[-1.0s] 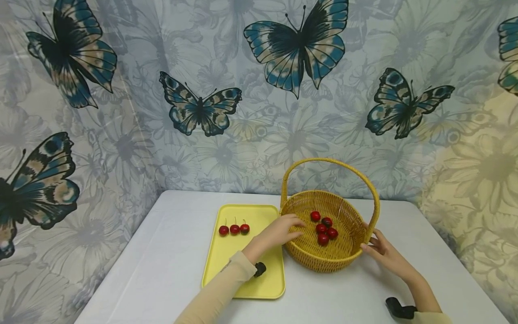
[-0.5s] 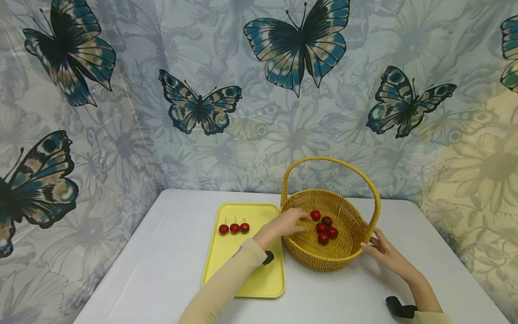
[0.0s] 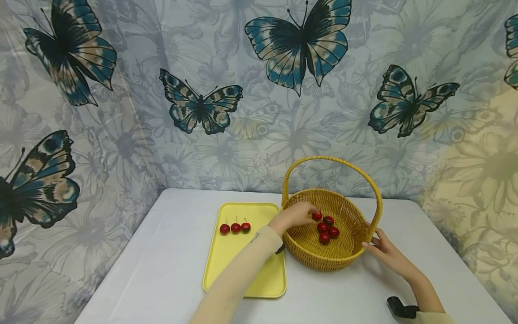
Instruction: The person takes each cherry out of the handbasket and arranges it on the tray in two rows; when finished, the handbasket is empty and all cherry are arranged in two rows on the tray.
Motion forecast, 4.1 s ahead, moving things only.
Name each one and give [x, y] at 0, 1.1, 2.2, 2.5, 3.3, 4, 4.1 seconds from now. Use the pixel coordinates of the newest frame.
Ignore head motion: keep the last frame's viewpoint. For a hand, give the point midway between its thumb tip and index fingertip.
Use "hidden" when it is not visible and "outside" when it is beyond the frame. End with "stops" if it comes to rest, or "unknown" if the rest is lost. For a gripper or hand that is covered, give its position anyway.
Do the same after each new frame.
red cherry: [317, 216] [317, 217] [319, 214] [318, 215] [312, 216] [298, 219] [296, 220]
left hand: [325, 220] [325, 219] [328, 216] [328, 217] [323, 218] [309, 220] [307, 221]

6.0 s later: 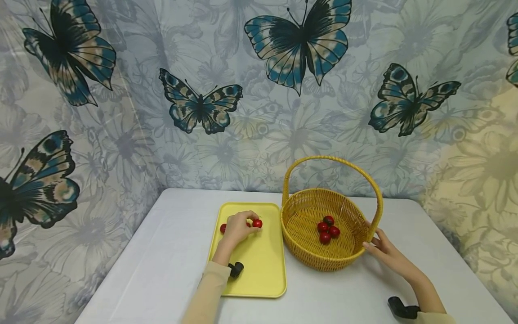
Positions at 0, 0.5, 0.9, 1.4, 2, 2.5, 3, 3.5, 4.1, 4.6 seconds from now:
left hand: [267, 225] [267, 226] [266, 227] [267, 227] [272, 222] [290, 222] [313, 234] [332, 243] [336, 242] [337, 240]

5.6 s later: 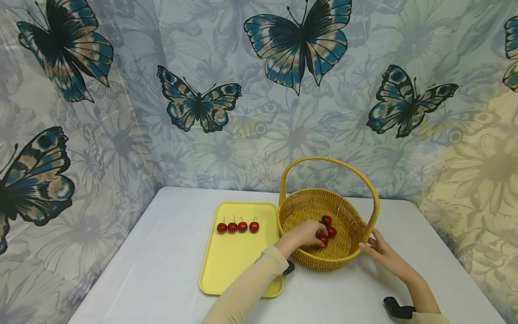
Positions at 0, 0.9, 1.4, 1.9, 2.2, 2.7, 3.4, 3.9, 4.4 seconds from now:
red cherry: [323, 239] [328, 233] [321, 234] [308, 231] [302, 233] [282, 235] [254, 240] [238, 248] [224, 246]
left hand: [334, 242] [339, 236] [333, 236] [320, 233] [312, 235] [292, 237] [263, 242] [248, 251] [235, 250]

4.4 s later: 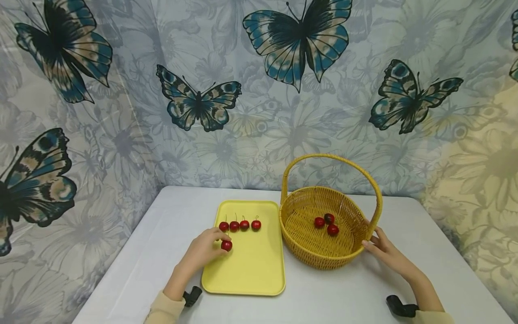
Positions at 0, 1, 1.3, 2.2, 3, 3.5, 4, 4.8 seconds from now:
left hand: [236, 249] [230, 249] [230, 248] [247, 249] [275, 245] [301, 238] [319, 236] [327, 228]

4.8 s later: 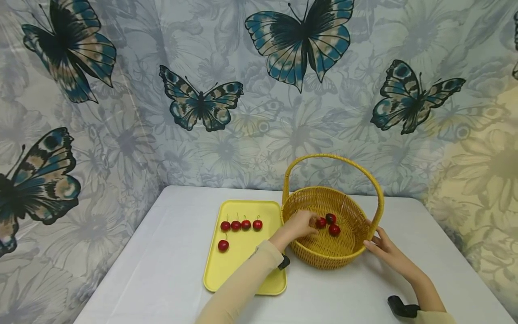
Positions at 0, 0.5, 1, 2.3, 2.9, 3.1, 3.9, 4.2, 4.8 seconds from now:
red cherry: [321, 222] [321, 222] [320, 223] [320, 223] [317, 229] [315, 230] [293, 235] [279, 234] [256, 238]
left hand: [328, 228] [329, 224] [333, 226] [332, 226] [328, 229] [326, 231] [304, 235] [291, 235] [266, 240]

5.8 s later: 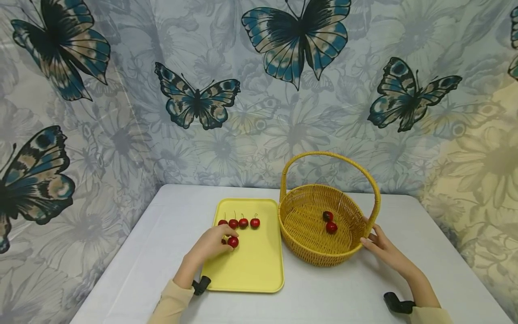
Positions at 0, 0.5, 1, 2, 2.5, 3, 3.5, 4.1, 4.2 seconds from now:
left hand: [242, 244] [241, 245] [241, 245] [263, 242] [290, 240] [313, 236] [330, 237] [338, 235] [338, 234]

